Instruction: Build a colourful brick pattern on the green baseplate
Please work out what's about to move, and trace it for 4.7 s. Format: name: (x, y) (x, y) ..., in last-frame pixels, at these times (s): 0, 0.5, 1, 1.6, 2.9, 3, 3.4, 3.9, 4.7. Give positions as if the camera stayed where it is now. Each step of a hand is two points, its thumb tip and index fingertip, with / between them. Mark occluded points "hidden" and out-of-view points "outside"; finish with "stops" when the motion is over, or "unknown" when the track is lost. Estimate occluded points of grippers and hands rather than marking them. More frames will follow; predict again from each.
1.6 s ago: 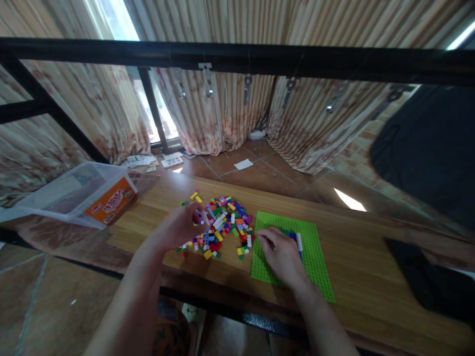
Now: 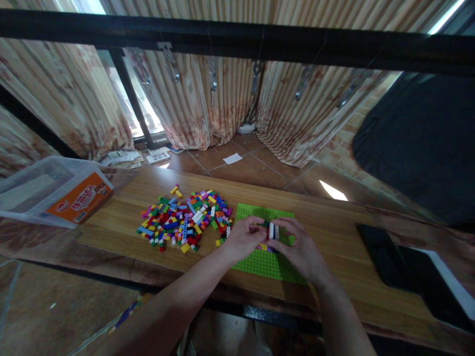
left hand: (267, 235)/(267, 225) (279, 251)/(282, 236) (278, 256)/(284, 235) (278, 258)/(287, 238) (200, 188)/(199, 184) (195, 186)/(194, 182) (181, 184)/(183, 179) (158, 179)/(159, 175) (139, 179)/(140, 175)
right hand: (270, 240)/(271, 224) (274, 235)/(272, 223) (284, 224)/(279, 218) (276, 225)/(273, 223) (250, 226)/(247, 223) (235, 239)/(232, 238) (224, 233)/(221, 233) (233, 223)/(229, 220) (187, 251)/(183, 248)

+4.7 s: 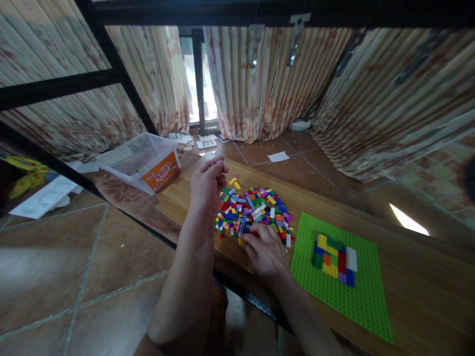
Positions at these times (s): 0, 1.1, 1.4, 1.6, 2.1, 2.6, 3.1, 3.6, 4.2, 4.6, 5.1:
small light blue brick: hidden hidden hidden hidden (283, 204) (292, 217) (281, 201) (287, 208) (351, 234) (348, 245) (347, 245)
left hand: (225, 163)/(225, 160) (220, 176)/(219, 173) (226, 200)/(232, 192) (230, 203)/(236, 198) (286, 215)/(289, 215) (302, 232)/(292, 229) (289, 206)/(279, 207) (289, 212)/(285, 215) (324, 231)/(319, 237) (324, 249)/(322, 242) (324, 253)/(322, 248)
right hand: (246, 243)/(241, 239) (273, 233)/(270, 227) (269, 233)/(267, 229) (272, 232)/(268, 229) (283, 224)/(282, 214) (292, 220)/(288, 217) (288, 222)/(283, 220) (284, 228)/(276, 229) (350, 238)/(344, 233) (347, 246)/(341, 242) (347, 247)/(341, 242)

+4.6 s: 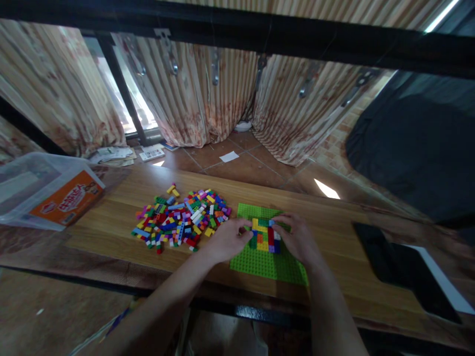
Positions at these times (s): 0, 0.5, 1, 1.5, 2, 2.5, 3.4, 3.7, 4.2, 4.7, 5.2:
left hand: (252, 233)/(254, 227) (252, 237)/(254, 233) (251, 235)/(254, 233) (249, 235)/(253, 232) (239, 223)/(243, 223) (205, 194)/(209, 192) (156, 180)/(160, 176) (152, 179)/(156, 176) (148, 179)/(153, 176) (174, 201)/(179, 196) (196, 212)/(204, 201)
right hand: (273, 224)/(271, 222) (274, 225)/(271, 222) (272, 218)/(270, 221) (271, 219)/(270, 223) (295, 211)/(290, 208) (305, 206)/(299, 207) (177, 246)/(174, 238) (181, 240)/(176, 237) (189, 233)/(188, 228) (196, 229)/(193, 228) (209, 224)/(205, 224)

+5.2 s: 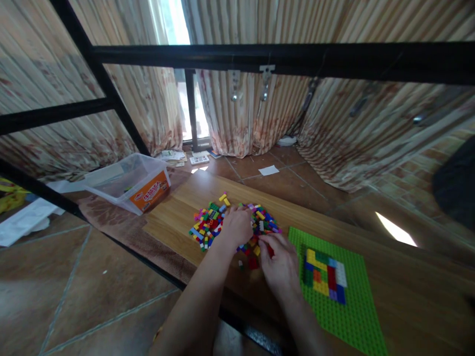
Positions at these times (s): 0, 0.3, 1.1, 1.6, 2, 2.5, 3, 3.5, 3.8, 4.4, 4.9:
dark green brick: hidden hidden hidden (273, 224) (272, 226) (281, 230) (263, 214) (264, 224) (265, 227) hidden hidden
small orange brick: hidden hidden hidden (276, 230) (278, 230) (279, 231) (279, 233) (287, 233) (286, 236) (279, 239) (275, 243)
left hand: (247, 225)/(254, 215) (240, 225)/(251, 219) (250, 220)/(257, 215) (272, 227)/(278, 222) (269, 235)/(282, 232) (276, 235)/(289, 236) (265, 221)/(271, 210) (279, 226)/(278, 233) (275, 227)/(278, 231) (249, 218)/(250, 223) (271, 229)/(266, 243)
right hand: (263, 242)/(257, 240) (270, 241)/(263, 239) (271, 240)/(266, 240) (275, 233)/(269, 233) (279, 232)/(273, 229) (285, 231)/(279, 230) (282, 233)/(279, 222) (290, 232)/(285, 221) (280, 233)/(277, 221) (272, 240)/(275, 233) (269, 244)/(276, 222)

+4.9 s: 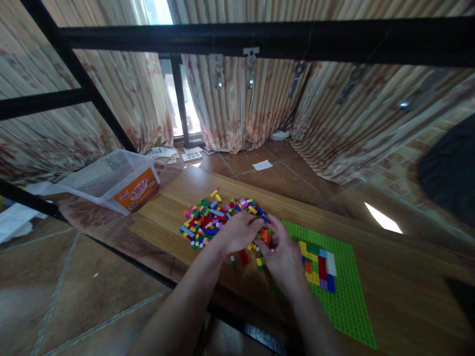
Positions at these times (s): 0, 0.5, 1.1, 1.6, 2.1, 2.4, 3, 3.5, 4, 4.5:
dark green brick: hidden hidden hidden hidden hidden (247, 219) (254, 219) (260, 218) (277, 228) (350, 243)
small lime green brick: hidden hidden hidden (266, 230) (260, 233) (255, 232) (257, 232) hidden hidden hidden
left hand: (261, 223)/(257, 237) (268, 226)/(255, 240) (266, 228)/(254, 242) (253, 220)/(245, 233) (246, 222)/(245, 231) (250, 205)/(252, 213) (255, 222)/(259, 217) (262, 221)/(263, 213) (280, 228)/(281, 220) (291, 241)/(292, 235)
right hand: (259, 238)/(267, 216) (257, 239)/(261, 226) (253, 242)/(257, 229) (268, 232)/(267, 224) (258, 235)/(258, 226) (251, 233)/(252, 224) (253, 234)/(252, 225) (261, 233)/(258, 224) (275, 238)/(274, 222) (343, 252)/(343, 239)

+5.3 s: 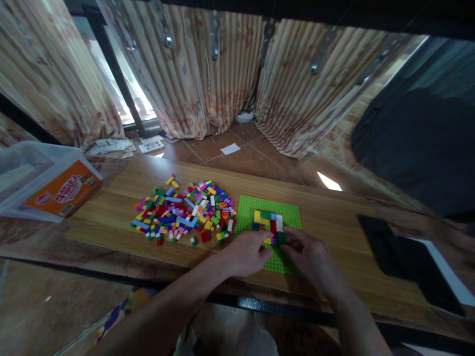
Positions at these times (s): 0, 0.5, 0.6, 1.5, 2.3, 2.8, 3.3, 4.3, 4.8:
left hand: (271, 253)/(277, 239) (275, 259)/(278, 239) (275, 261)/(278, 239) (275, 262)/(278, 242) (260, 219)/(263, 223) (187, 173)/(186, 182) (185, 174)/(187, 183) (192, 176)/(191, 183) (188, 176)/(189, 182)
right hand: (284, 245)/(280, 232) (283, 235)/(286, 243) (280, 235)/(286, 247) (279, 233)/(291, 252) (283, 209)/(275, 220) (228, 233)/(221, 234) (217, 226)/(215, 222) (211, 225)/(207, 228) (210, 225)/(206, 220)

